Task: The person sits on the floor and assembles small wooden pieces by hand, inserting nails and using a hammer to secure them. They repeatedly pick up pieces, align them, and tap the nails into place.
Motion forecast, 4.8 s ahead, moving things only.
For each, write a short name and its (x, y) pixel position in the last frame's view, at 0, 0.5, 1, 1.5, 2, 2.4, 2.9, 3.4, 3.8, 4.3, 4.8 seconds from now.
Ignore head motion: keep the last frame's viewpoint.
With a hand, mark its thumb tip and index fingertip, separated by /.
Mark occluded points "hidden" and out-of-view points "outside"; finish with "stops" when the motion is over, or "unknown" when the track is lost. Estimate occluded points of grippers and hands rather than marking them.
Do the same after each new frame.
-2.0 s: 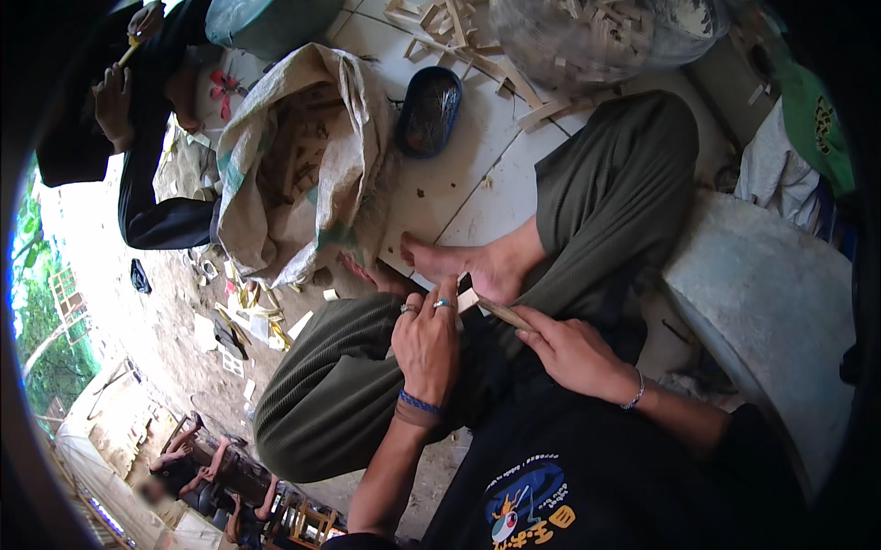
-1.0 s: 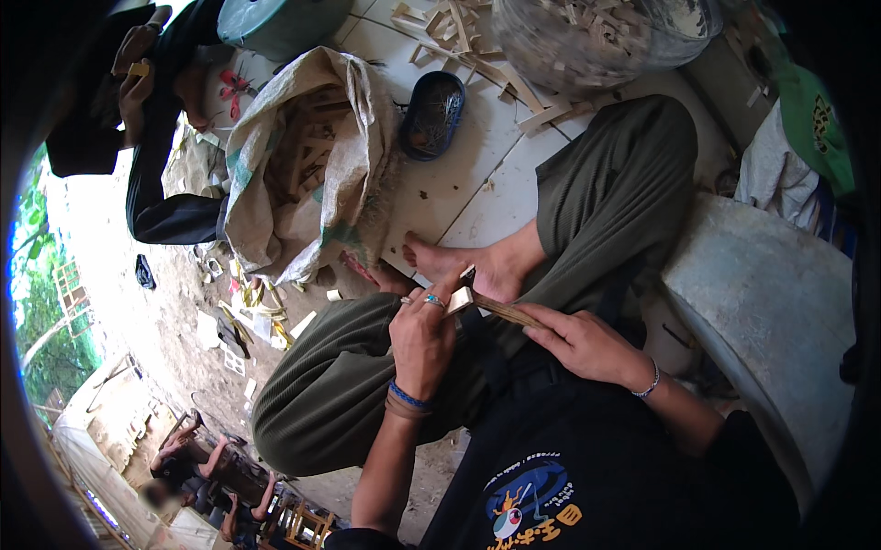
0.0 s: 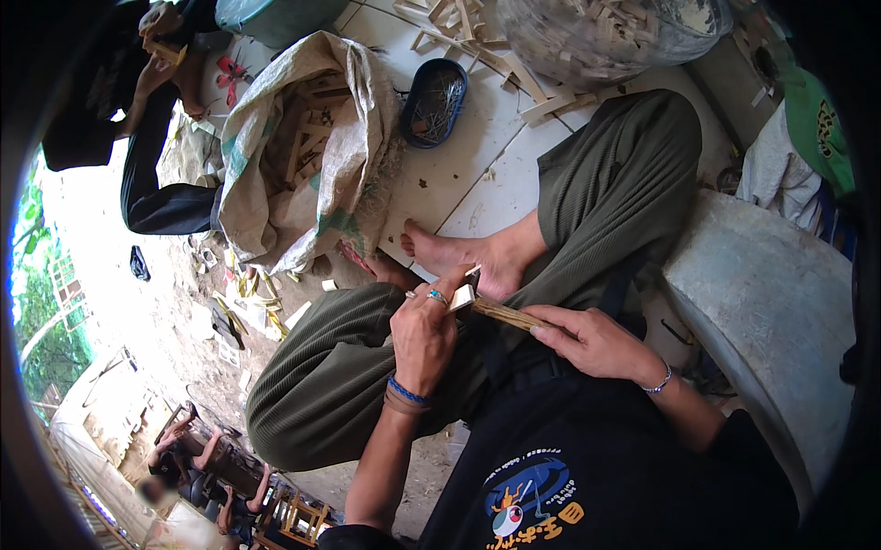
wooden-handled hammer: (512, 316) (512, 290) (518, 299) (525, 291) (620, 255) hidden hidden hidden hidden hidden (615, 257)
small wooden strip assembly: (464, 293) (454, 274) (456, 278) (467, 278) (478, 253) (483, 261) (474, 266) (475, 257) (464, 238) (433, 243) (394, 237)
left hand: (446, 302)/(465, 264) (441, 283)/(455, 253) (449, 285)/(463, 255) (451, 289)/(465, 256) (488, 245)/(491, 229) (495, 248)/(489, 223) (475, 250)/(470, 219) (461, 244)/(455, 215) (451, 240)/(448, 209) (419, 226)/(408, 206) (400, 218)/(388, 200)
right hand: (537, 330)/(525, 309) (535, 309)/(523, 284) (545, 315)/(530, 291) (556, 309)/(540, 283) (621, 285)/(632, 278) (558, 236)/(551, 229) (501, 223)/(489, 223) (489, 219)/(481, 225) (479, 211)/(483, 212) (492, 177)/(493, 182) (455, 77)/(457, 72)

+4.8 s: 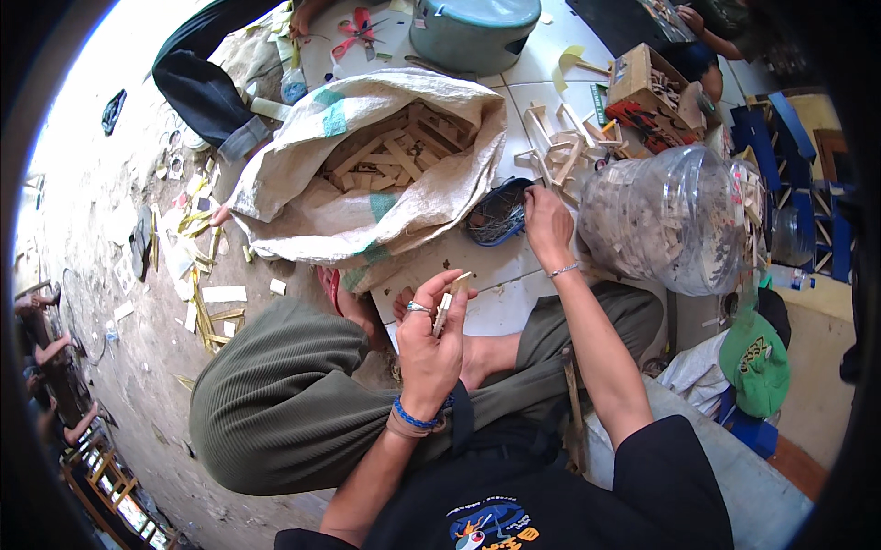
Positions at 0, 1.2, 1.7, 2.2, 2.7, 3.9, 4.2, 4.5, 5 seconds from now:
small wooden strip assembly: (445, 307) (487, 256) (498, 262) (513, 266) (535, 276) (539, 265) (530, 265) stops
left hand: (463, 296)/(457, 274) (514, 256)/(506, 252) (506, 255)/(505, 252) (509, 245)/(523, 236) (531, 259)/(552, 254) (529, 277)/(527, 256) stops
right hand: (523, 197)/(526, 194) (519, 208)/(518, 200) (526, 267)/(523, 266) (550, 262)/(539, 260) (572, 282)/(561, 273) (554, 268)/(545, 271) (545, 268)/(538, 272) stops

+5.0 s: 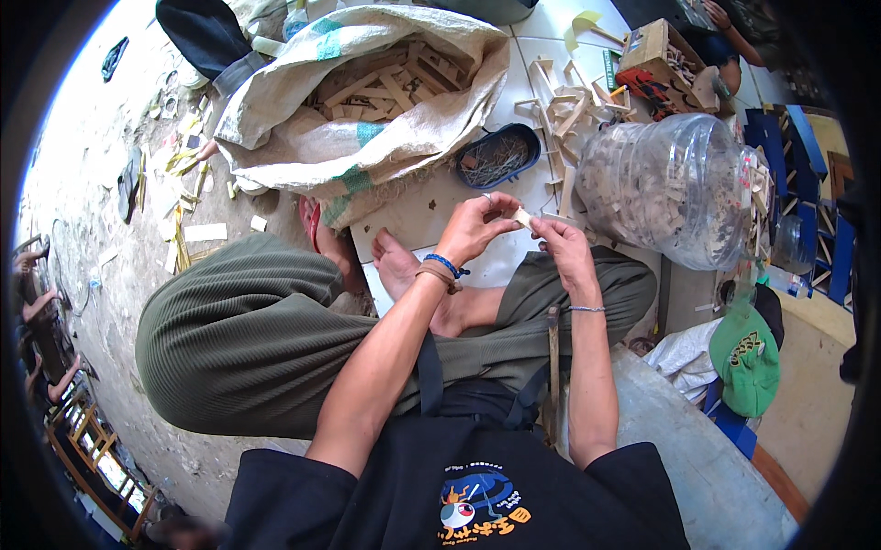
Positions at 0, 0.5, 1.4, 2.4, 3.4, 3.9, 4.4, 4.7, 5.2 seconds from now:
right hand: (532, 221)/(528, 226) (531, 221)/(527, 228) (531, 221)/(528, 227) (550, 213)/(547, 208) (530, 217)/(534, 215) (531, 216)/(535, 216) (527, 221)/(532, 217) (525, 221)/(528, 218) (523, 224)/(525, 208)

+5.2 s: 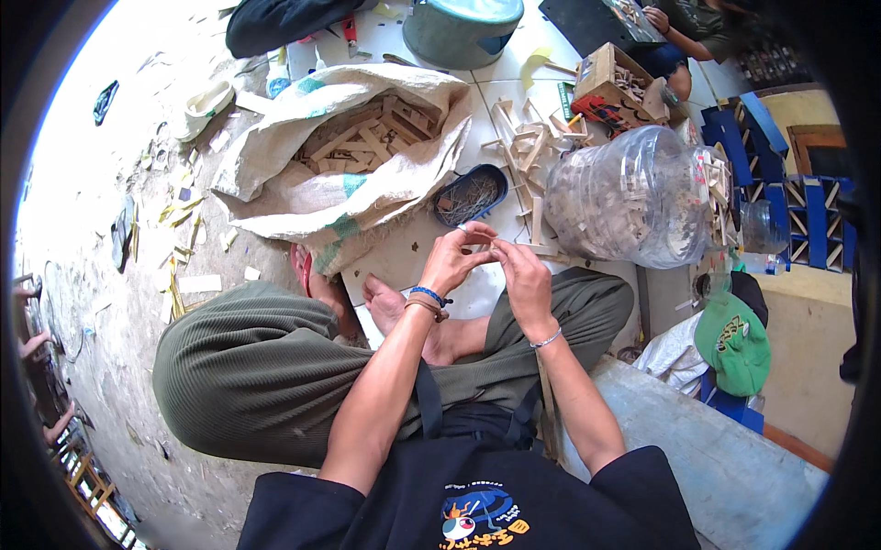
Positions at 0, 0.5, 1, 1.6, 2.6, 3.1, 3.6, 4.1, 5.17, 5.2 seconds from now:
right hand: (499, 255)/(499, 240) (500, 260)/(497, 236) (504, 245)/(502, 241) (506, 246)/(503, 249) (506, 247)/(507, 250) (508, 247)/(506, 251) (508, 246)/(506, 250) (506, 247)/(505, 249) (512, 246)/(511, 244) (520, 250)/(518, 248)

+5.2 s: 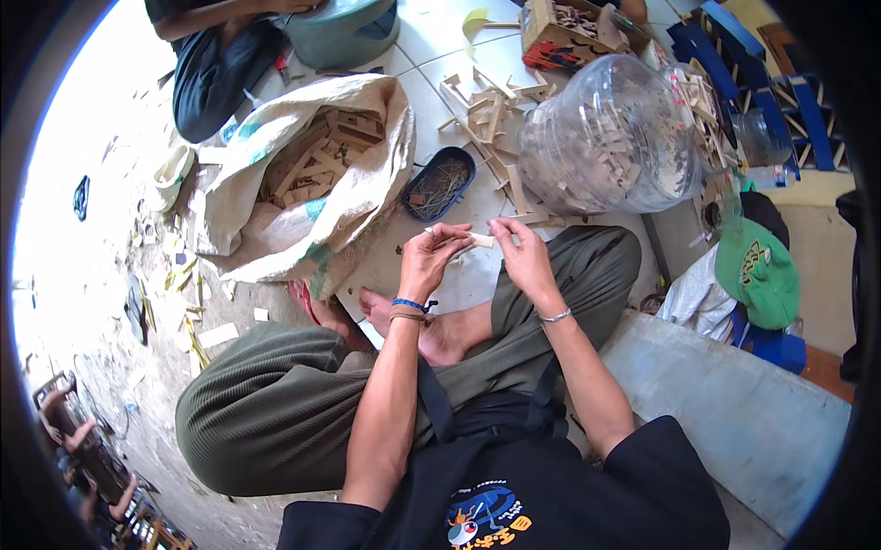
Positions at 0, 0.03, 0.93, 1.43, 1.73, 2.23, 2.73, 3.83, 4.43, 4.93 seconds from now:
wooden-handled hammer: hidden hidden (550, 340) (505, 272) (510, 266) (513, 270) (502, 270) (512, 265) (501, 217) (511, 215)
small wooden strip assembly: (479, 241) (478, 240) (474, 241) (464, 239) (480, 240) (480, 237) (467, 241) (482, 235) (473, 218) (468, 222)
left hand: (466, 241)/(467, 235) (464, 240)/(465, 235) (462, 244)/(461, 237) (467, 242)/(468, 235) (470, 241)/(470, 236) (471, 240)/(471, 235) (470, 240)/(469, 234) (469, 237)/(468, 231) (462, 218)/(461, 212) (475, 222)/(465, 191)
right hand: (495, 224)/(495, 222) (504, 226)/(503, 223) (553, 368)/(564, 359) (521, 309)/(522, 270) (524, 306)/(526, 268) (530, 306)/(528, 270) (523, 304)/(523, 267) (523, 303)/(528, 266) (484, 219)/(493, 229) (500, 196)/(494, 219)

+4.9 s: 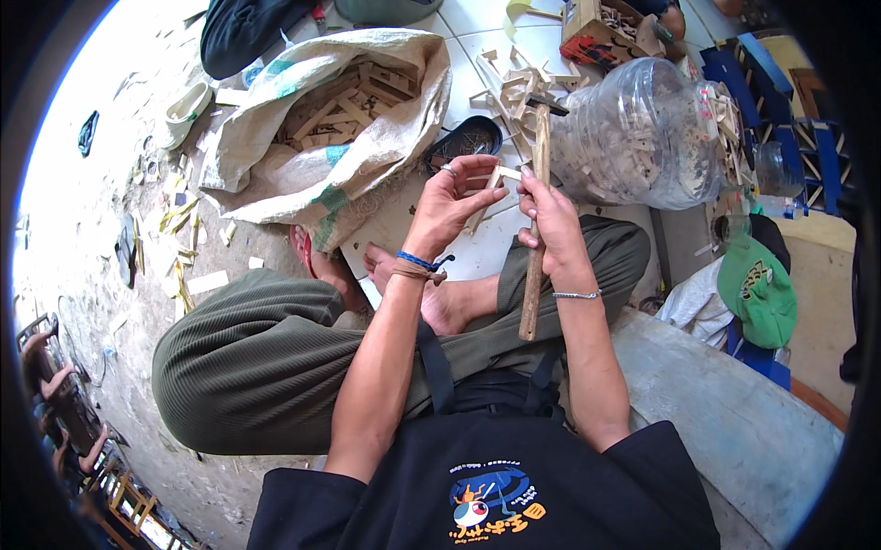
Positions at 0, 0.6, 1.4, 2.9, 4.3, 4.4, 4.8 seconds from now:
wooden-handled hammer: (540, 186) (555, 174) (549, 161) (546, 184) (500, 182) (498, 183) (506, 183)
small wooden strip assembly: (491, 188) (487, 195) (488, 191) (509, 195) (481, 202) stops
left hand: (499, 189)/(492, 158) (490, 172)/(496, 154) (488, 179)/(499, 155) (504, 207)/(500, 178) (476, 209)/(475, 195) stops
right hand: (529, 167)/(518, 190) (547, 151)/(529, 175) (527, 170)/(517, 175) (528, 194)/(523, 203) (491, 200)/(499, 211) stops

